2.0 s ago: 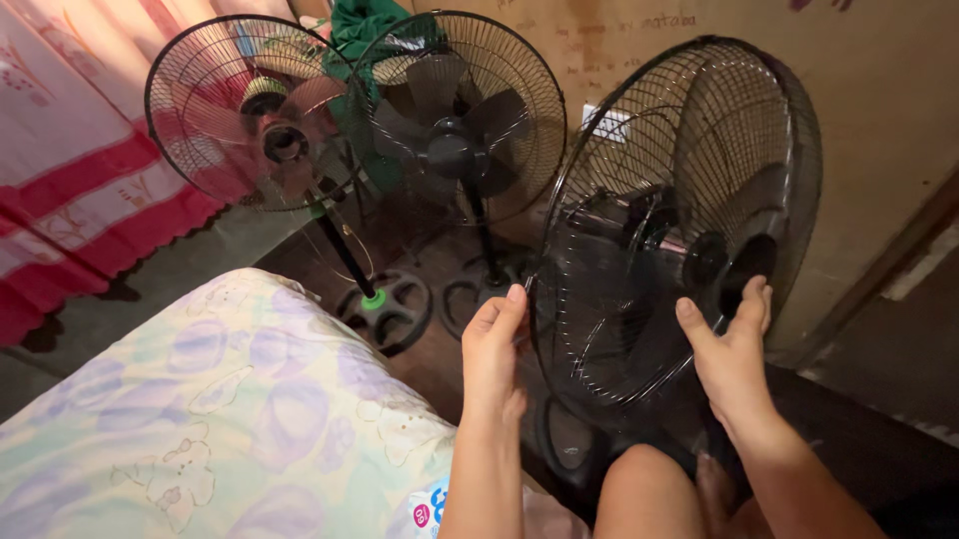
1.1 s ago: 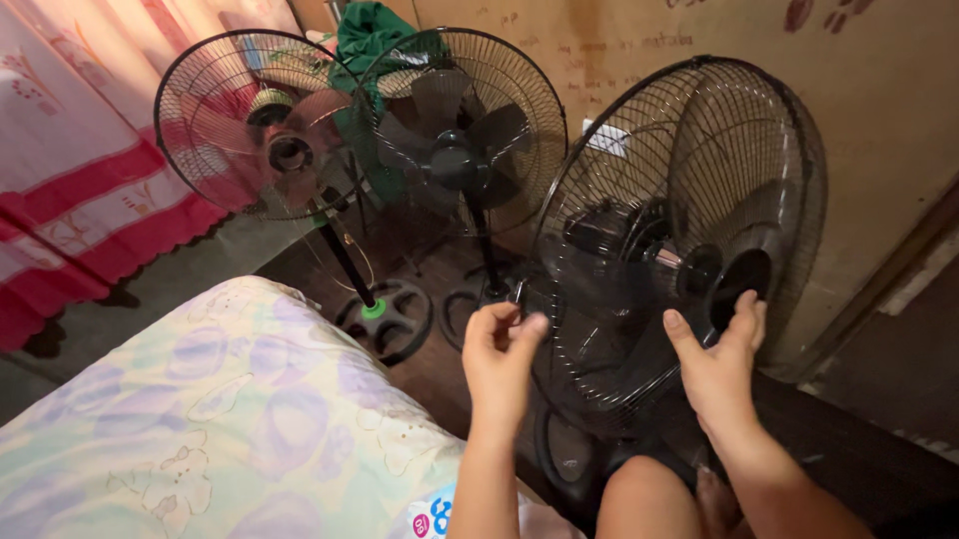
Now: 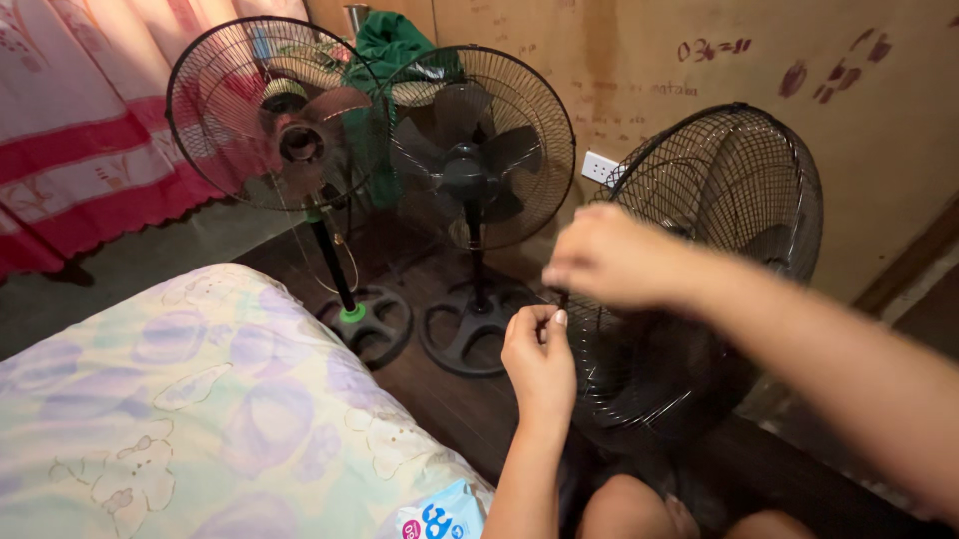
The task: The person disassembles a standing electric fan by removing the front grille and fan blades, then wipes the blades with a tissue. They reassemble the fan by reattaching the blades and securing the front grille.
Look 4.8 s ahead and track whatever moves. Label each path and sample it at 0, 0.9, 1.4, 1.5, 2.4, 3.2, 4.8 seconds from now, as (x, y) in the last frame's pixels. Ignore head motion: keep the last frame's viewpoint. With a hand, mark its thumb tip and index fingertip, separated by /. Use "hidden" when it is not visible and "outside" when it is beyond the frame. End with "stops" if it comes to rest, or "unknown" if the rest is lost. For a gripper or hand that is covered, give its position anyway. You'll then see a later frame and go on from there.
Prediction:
large black standing fan: (674, 284) (671, 301) (668, 300) (670, 302) (706, 280) (702, 288) (727, 279)
black wire front fan grille: (716, 269) (709, 273) (707, 265) (708, 267) (743, 262) (742, 264) (775, 295)
left hand: (558, 313)/(555, 315) (548, 314)/(546, 318) (546, 313)/(544, 321) (549, 310)/(546, 316) (547, 306)/(550, 309) (556, 309)/(556, 313) (550, 297)/(583, 278)
right hand: (556, 284)/(571, 277) (569, 285)/(543, 292) (582, 290)/(537, 298) (587, 291)/(541, 297) (577, 253)/(592, 232) (642, 227)/(644, 169) unknown

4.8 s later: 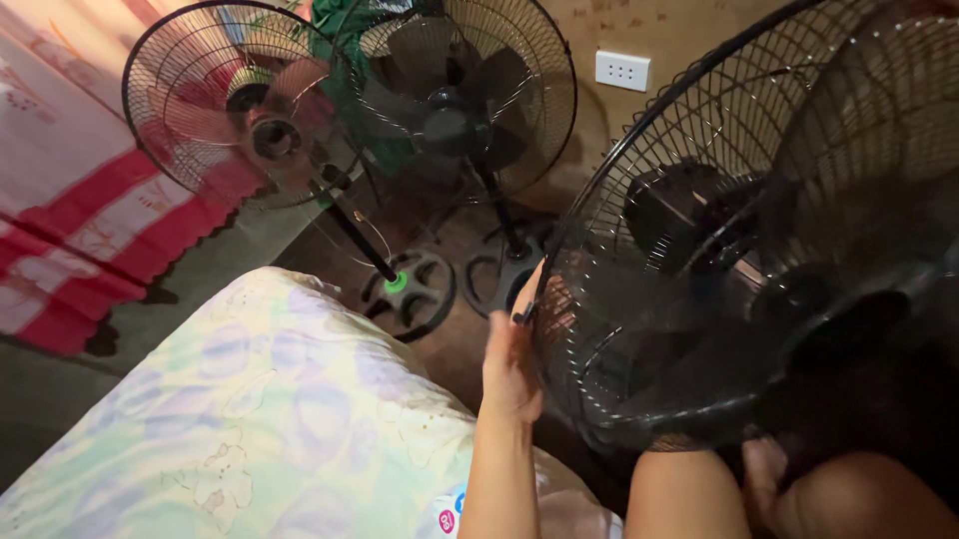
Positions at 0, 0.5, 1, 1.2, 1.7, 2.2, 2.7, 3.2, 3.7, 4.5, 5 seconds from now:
large black standing fan: (727, 240) (722, 221) (743, 239) (716, 248) (691, 235) (713, 214) (720, 227) (729, 225) (714, 226) (715, 221) (713, 217)
black wire front fan grille: (794, 255) (770, 216) (822, 253) (779, 257) (763, 246) (772, 228) (799, 235) (779, 227) (757, 227) (763, 239) (760, 230)
left hand: (500, 307)/(553, 261) (514, 309)/(553, 262) (530, 294)/(559, 257) (501, 299)/(507, 268) (495, 373)/(508, 345) (494, 354)/(504, 326) (505, 332)/(517, 306) (511, 341)/(511, 322) (515, 345)/(529, 345) (518, 356)/(533, 347) (582, 384)/(600, 374)

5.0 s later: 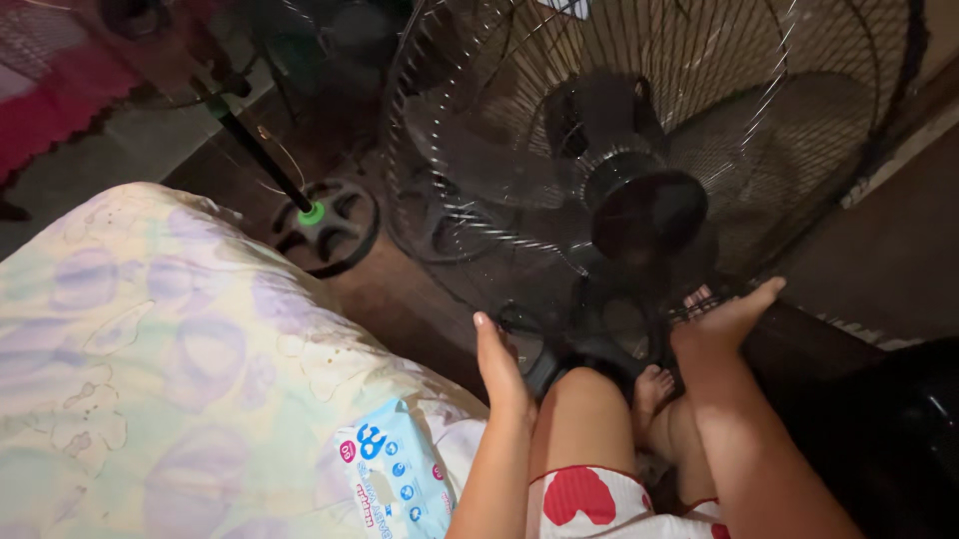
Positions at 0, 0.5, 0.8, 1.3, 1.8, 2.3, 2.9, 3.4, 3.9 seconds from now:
large black standing fan: (611, 150) (606, 153) (600, 154) (595, 148) (604, 148) (601, 162) (596, 180) stops
black wire front fan grille: (644, 157) (624, 164) (614, 160) (600, 164) (614, 168) (606, 180) (642, 205) stops
blue pack of wet wipes: (394, 479) (394, 479) (394, 479) (394, 479) (394, 479) (394, 479) (400, 497) (412, 454) (397, 444)
left hand: (479, 317)/(500, 309) (468, 296)/(501, 313) (464, 295)/(496, 300) (468, 298)/(491, 299) (490, 319)/(499, 310) (493, 319)/(502, 315) (400, 490)/(395, 477) (403, 473)/(402, 463) (332, 440)/(303, 443)
right hand: (781, 283)/(728, 259) (902, 138)/outside (741, 24)/outside (742, 50)/outside (783, 67)/outside (766, 78)/outside (740, 132)/(816, 62) (695, 205)/(772, 132) (621, 297)/(623, 261)

